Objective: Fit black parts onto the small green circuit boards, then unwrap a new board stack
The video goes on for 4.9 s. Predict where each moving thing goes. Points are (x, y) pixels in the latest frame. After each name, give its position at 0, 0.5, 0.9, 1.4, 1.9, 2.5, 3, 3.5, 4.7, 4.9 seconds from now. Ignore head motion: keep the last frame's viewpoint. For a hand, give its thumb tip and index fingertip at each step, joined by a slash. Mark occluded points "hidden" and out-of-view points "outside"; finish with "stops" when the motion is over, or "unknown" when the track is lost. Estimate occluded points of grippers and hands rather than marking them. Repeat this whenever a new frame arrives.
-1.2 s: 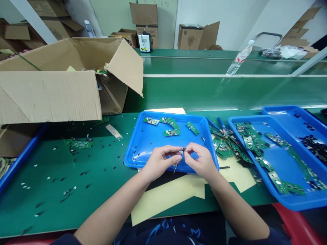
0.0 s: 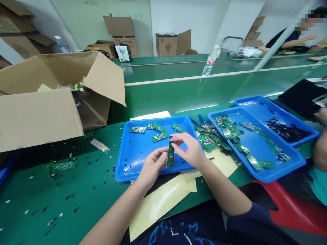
small green circuit board: (171, 154) (240, 140) hidden hidden hidden hidden hidden hidden hidden hidden
yellow backing sheet with black tape: (158, 203) (156, 210) (179, 188) (157, 195) (154, 209) (161, 217) (161, 220) (162, 222) (169, 227) (170, 226)
left hand: (169, 153)/(172, 149) (182, 182)/(184, 188) (175, 195)/(175, 195) (136, 206)/(125, 191) (136, 209)/(132, 201) (139, 209)/(139, 208) (139, 214)/(135, 216) (136, 219)/(134, 216) (142, 203)/(135, 220) (140, 202)/(137, 218)
right hand: (175, 144)/(171, 141) (244, 142)/(245, 135) (211, 173)/(211, 176) (214, 175)/(228, 182) (157, 209)/(150, 205) (139, 201)/(141, 208) (138, 208)/(141, 212) (139, 210)/(137, 213) (138, 214)/(145, 216) (141, 209)/(144, 216)

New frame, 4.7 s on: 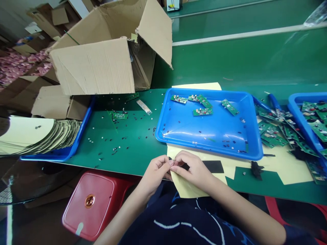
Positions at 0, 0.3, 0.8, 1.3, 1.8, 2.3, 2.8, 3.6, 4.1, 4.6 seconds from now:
yellow backing sheet with black tape: (190, 185) (190, 184) (168, 170) (176, 167) (187, 159) stops
thin black tape strip: hidden hidden (221, 155) (298, 165) outside outside outside (232, 110) (218, 119) (214, 120)
small green circuit board: hidden hidden hidden hidden hidden hidden hidden (213, 120) (205, 127) (206, 132)
left hand: (177, 160)/(168, 169) (175, 158)/(169, 168) (141, 162)/(133, 169) (155, 155)/(147, 161) unknown
right hand: (172, 166)/(176, 170) (175, 164)/(176, 169) (253, 148)/(249, 152) unknown

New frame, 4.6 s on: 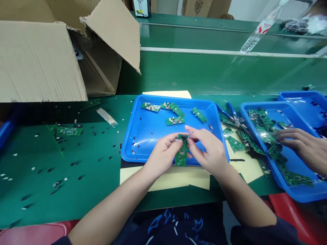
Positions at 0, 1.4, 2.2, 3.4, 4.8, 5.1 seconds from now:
thin black tape strip: (188, 137) (187, 138) (189, 130) (190, 117) (191, 123) (195, 128)
small green circuit board: (181, 150) (179, 151) (171, 139) (165, 129) (169, 133) (175, 136)
left hand: (186, 141)/(195, 134) (185, 138)/(193, 136) (182, 140)/(183, 135) (171, 134)/(170, 121) (175, 140)/(176, 127) (178, 142)/(182, 133)
right hand: (191, 142)/(182, 128) (190, 141)/(186, 126) (221, 130)/(236, 111) outside/(245, 244) unknown

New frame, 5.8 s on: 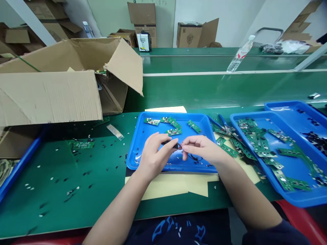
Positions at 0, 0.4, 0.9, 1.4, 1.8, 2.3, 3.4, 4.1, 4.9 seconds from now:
thin black tape strip: (192, 157) (193, 159) (191, 159) (192, 158) (195, 159) (181, 145) (182, 136) (187, 133) (187, 137)
small green circuit board: (174, 146) (176, 146) (174, 145) (175, 146) (175, 148) (177, 149) (176, 144) (181, 146) (180, 149)
left hand: (174, 148)/(177, 142) (177, 150)/(177, 140) (175, 148)/(176, 140) (178, 153)/(177, 144) (178, 153)/(177, 144) (179, 153)/(179, 141) (177, 151)/(182, 138) (180, 153)/(186, 142) (179, 156)/(184, 147)
right hand: (181, 149)/(182, 152) (180, 147)/(184, 154) (177, 150)/(176, 145) (184, 152)/(187, 154) (181, 152)/(186, 158) (180, 149)/(179, 141) (194, 139)/(193, 142) (187, 143)/(187, 146) (188, 143)/(183, 133)

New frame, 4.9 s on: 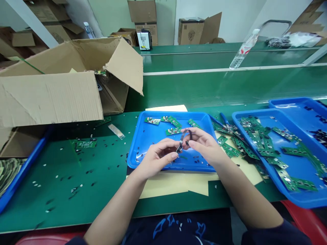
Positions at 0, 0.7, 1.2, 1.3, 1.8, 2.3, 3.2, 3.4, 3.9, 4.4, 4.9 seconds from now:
thin black tape strip: (185, 136) (193, 150) (188, 156) (189, 154) (187, 158) (186, 150) (225, 102) (250, 111) (194, 111) (161, 141) (187, 147)
small green circuit board: (178, 149) (181, 160) (178, 146) (177, 146) (175, 146) (176, 151) (229, 128) (255, 128) hidden hidden hidden
small green circuit board: (194, 124) (194, 124) (194, 124) (194, 124) (194, 124) (194, 124) (194, 124) (194, 124) (195, 125) (172, 162) (160, 151)
left hand: (178, 156)/(183, 147) (184, 165)/(190, 156) (174, 149)/(180, 142) (174, 149)/(180, 142) (175, 150)/(177, 139) (178, 148)/(179, 141) (183, 151)/(183, 143) (186, 154)/(186, 146) (184, 154)/(185, 147) (179, 161)/(186, 159) (173, 143)/(175, 142)
right hand: (187, 143)/(182, 133) (193, 135)/(191, 146) (181, 150)/(185, 155) (182, 148)/(185, 155) (180, 148)/(184, 155) (179, 152)/(184, 155) (230, 128)/(236, 105) (259, 131)/(265, 112) (198, 130)/(199, 112) (182, 165)/(168, 143) (191, 143)/(189, 145)

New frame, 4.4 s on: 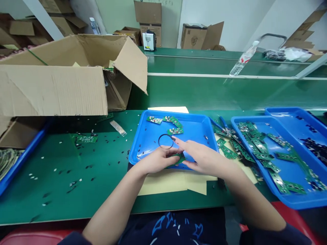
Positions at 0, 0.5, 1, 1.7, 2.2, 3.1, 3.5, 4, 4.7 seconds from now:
thin black tape strip: (165, 139) (190, 146) (184, 149) (192, 148) (184, 141) (195, 158) (186, 152) (188, 147) (188, 150)
small green circuit board: (179, 157) (168, 146) (171, 143) (172, 145) (168, 142) (179, 151) (176, 145) (178, 148) (179, 149)
left hand: (181, 159)/(188, 157) (177, 142)/(178, 140) (182, 147)/(178, 148) (182, 149)/(177, 152) (177, 146)/(172, 147) (190, 160)/(184, 160) (184, 150)/(179, 151) (181, 145)/(184, 143) (182, 147)/(186, 143)
right hand: (184, 163)/(172, 141) (194, 142)/(192, 144) (188, 147)/(184, 147) (200, 137)/(194, 135) (204, 134)/(203, 137) (196, 138)/(190, 133) (184, 149)/(182, 144) (185, 147)/(184, 150) (185, 148)/(184, 153)

